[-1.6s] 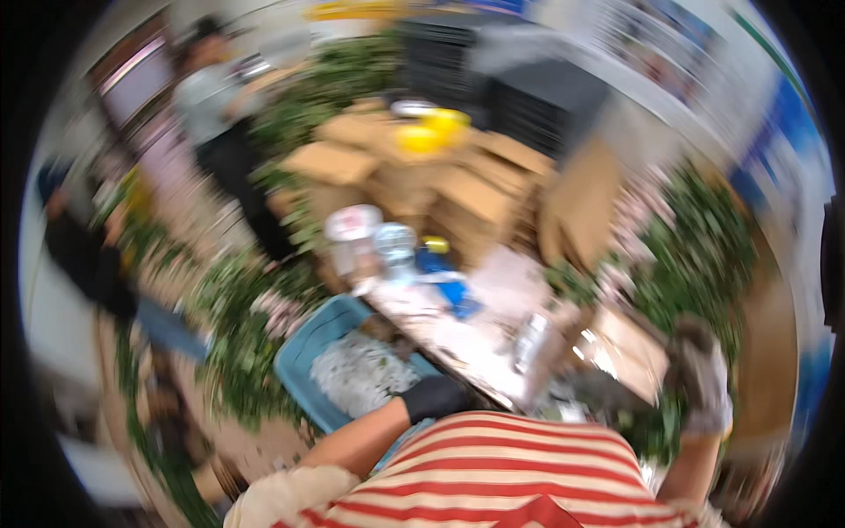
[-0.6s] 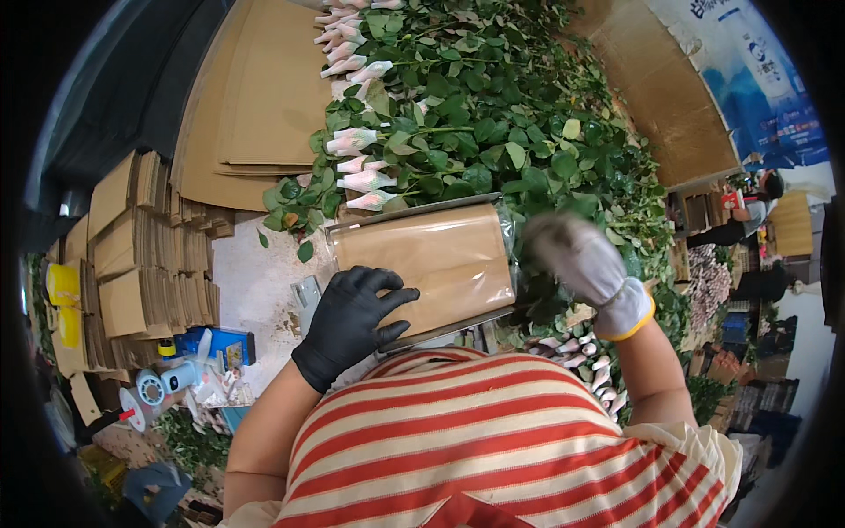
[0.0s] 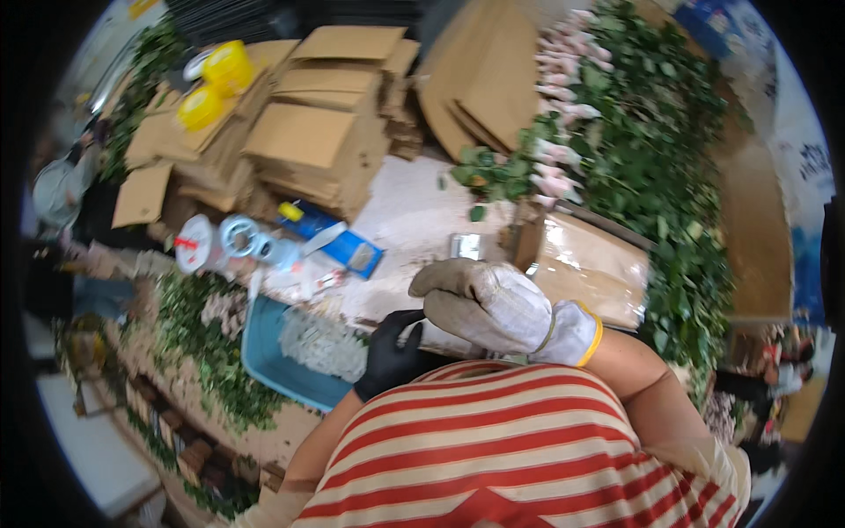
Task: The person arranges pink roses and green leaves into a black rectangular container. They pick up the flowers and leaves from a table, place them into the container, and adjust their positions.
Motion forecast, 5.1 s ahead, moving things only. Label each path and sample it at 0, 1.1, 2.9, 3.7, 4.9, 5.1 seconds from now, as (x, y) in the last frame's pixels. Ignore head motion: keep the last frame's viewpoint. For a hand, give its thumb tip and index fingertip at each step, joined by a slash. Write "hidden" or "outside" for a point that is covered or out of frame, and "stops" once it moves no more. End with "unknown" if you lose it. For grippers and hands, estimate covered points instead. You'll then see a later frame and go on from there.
rose bouquet wrapped in brown cardboard: (590, 271) (668, 280) outside outside outside outside
left hand: (418, 331)/(421, 318) (618, 238)/(623, 233) outside outside outside outside/(573, 527)
right hand: (447, 297)/(436, 286) (741, 323)/(748, 279) unknown

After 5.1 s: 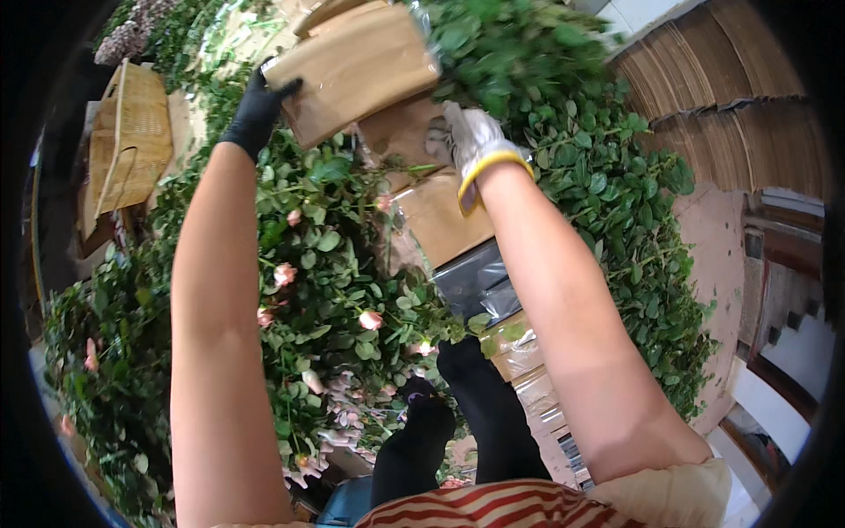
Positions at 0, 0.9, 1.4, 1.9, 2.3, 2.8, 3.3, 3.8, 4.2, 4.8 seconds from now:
leafy rose stem: hidden hidden outside (314, 454) hidden hidden hidden hidden hidden hidden
open pink rose with stem: (91, 355) (91, 355) (91, 355) (91, 355) (91, 355) (91, 355) (60, 346) (109, 372) hidden hidden
left hand: (300, 77)/(281, 64) (407, 499)/(403, 492) (385, 520)/(386, 508) outside outside/(408, 521) outside/(422, 526) outside (393, 527)/(394, 514) outside unknown
right hand: (440, 103)/(432, 112) (482, 368)/(496, 341) outside (348, 482)/(360, 464) unknown

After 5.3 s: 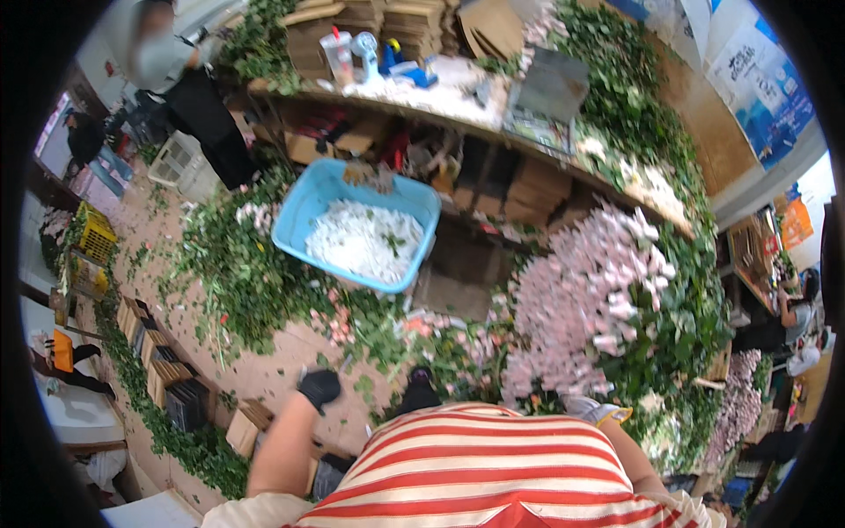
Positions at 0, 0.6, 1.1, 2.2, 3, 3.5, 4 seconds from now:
pink rose with stem: hidden hidden hidden (536, 63) (545, 64) (551, 22) hidden
left hand: (337, 384)/(331, 384) (427, 262)/(424, 258) (473, 145)/(465, 138) (457, 118)/(458, 93) (482, 89)/(485, 75) (456, 105)/(457, 88) (468, 107)/(468, 91)
right hand: (553, 410)/(558, 411) (563, 229)/(560, 227) (586, 113)/(584, 109) (589, 52)/(590, 47) (586, 43)/(580, 39) (580, 28)/(580, 28) (586, 101)/(587, 83)

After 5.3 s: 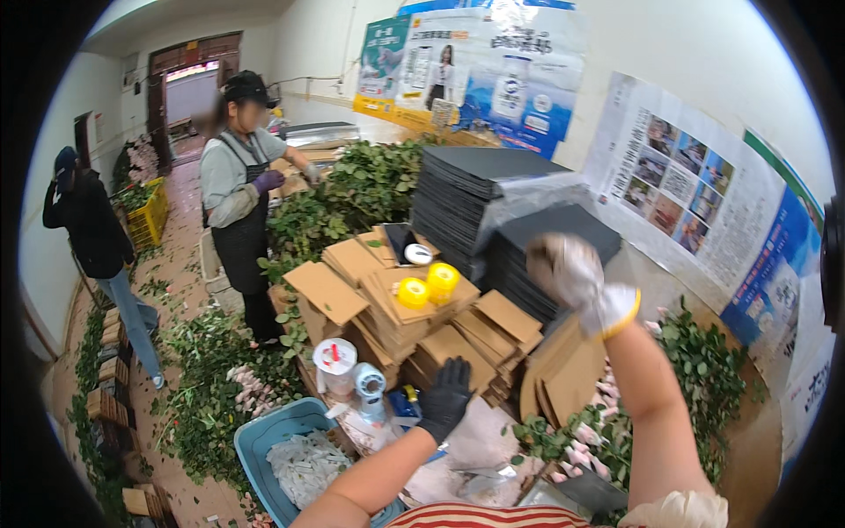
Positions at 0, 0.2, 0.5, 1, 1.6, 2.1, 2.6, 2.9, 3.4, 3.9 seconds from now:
black corrugated sheet: (491, 164) (441, 193) (457, 180) (527, 310) (606, 516) (570, 502) outside outside outside (547, 524)
small brown cardboard piece: (456, 356) (458, 354) (476, 341) (469, 353) (606, 472) (555, 513) outside (544, 515) (522, 516) (514, 515)
left hand: (471, 391)/(464, 363) (491, 392)/(481, 362) (512, 376)/(501, 351) (508, 367)/(482, 349) (565, 488)/(595, 472) (531, 519)/(525, 516) (499, 509)/(537, 495) (517, 517)/(542, 495) outside/(542, 512) (506, 527)/(534, 510)
right hand: (537, 262)/(533, 254) (477, 176)/(485, 168) (486, 171)/(494, 154) (768, 290)/(762, 274) outside outside outside outside outside outside

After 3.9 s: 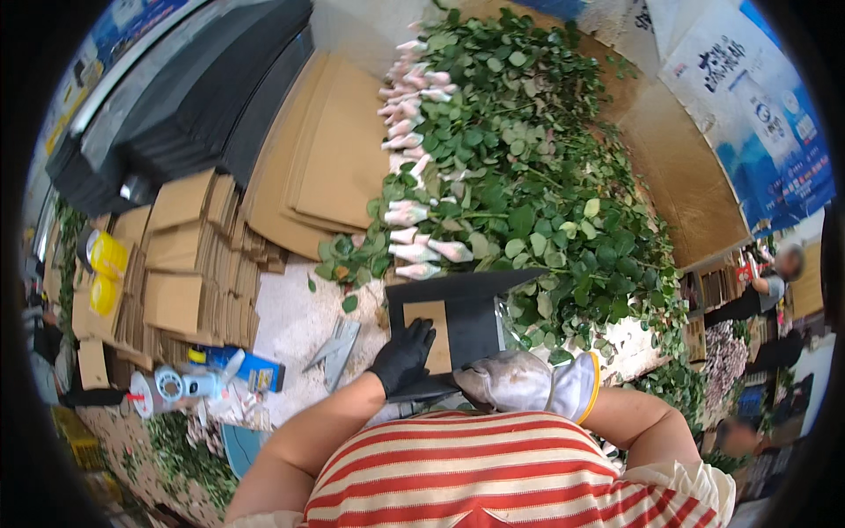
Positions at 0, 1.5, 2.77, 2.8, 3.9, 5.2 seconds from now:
pink rose with stem: hidden (365, 292) (422, 372) (421, 371) (424, 375) (437, 374)
pink rose with stem: hidden hidden (432, 214) (432, 214) (420, 338) (424, 334)
pink rose with stem: hidden hidden hidden hidden (448, 205) (421, 317)
white foam net sleeve: hidden (355, 290) (419, 373) (418, 373) (422, 376) (439, 375)
left hand: (420, 367)/(430, 331) (406, 339)/(413, 325) (422, 378)/(433, 359) (422, 377)/(432, 357) (420, 381)/(426, 354) (434, 345)/(405, 308)
right hand: (484, 395)/(465, 381) (627, 284)/(624, 267) (533, 230)/(526, 222) (529, 214)/(523, 207) (529, 220)/(528, 214) (450, 326)/(449, 319)

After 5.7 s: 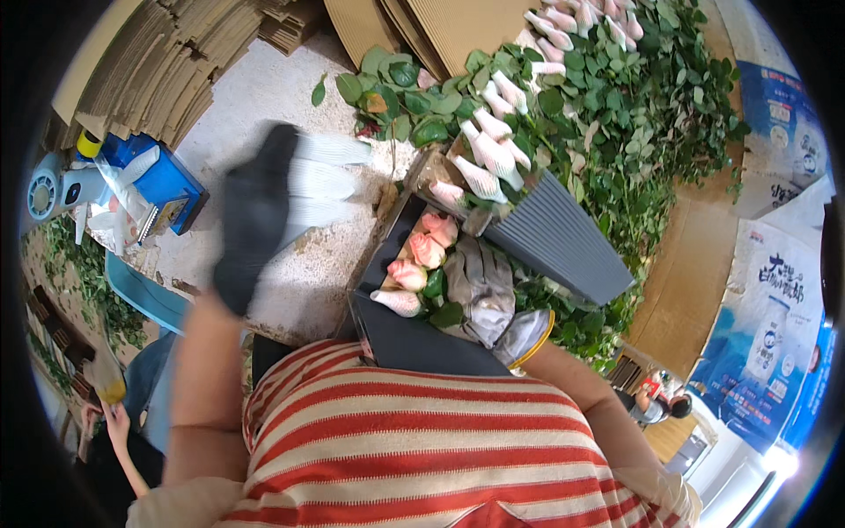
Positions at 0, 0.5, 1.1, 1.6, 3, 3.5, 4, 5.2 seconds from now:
pink rose with stem: hidden hidden hidden hidden (700, 328) (433, 258) stops
white foam net sleeve: hidden hidden hidden hidden hidden (425, 253) (424, 256) (404, 259)
left hand: (327, 165)/(338, 139) (369, 304)/(364, 286) (381, 307)/(405, 281) (383, 300)/(400, 275) (399, 255)/(423, 230) (419, 258)/(437, 248) (429, 263)/(443, 244) (376, 270)/(418, 235)
right hand: (456, 262)/(459, 253) (456, 262)/(459, 248) (469, 293)/(458, 259) (450, 288)/(453, 273) (803, 331)/(813, 325) (470, 301)/(472, 269) (478, 292)/(472, 278) (494, 301)/(488, 261)

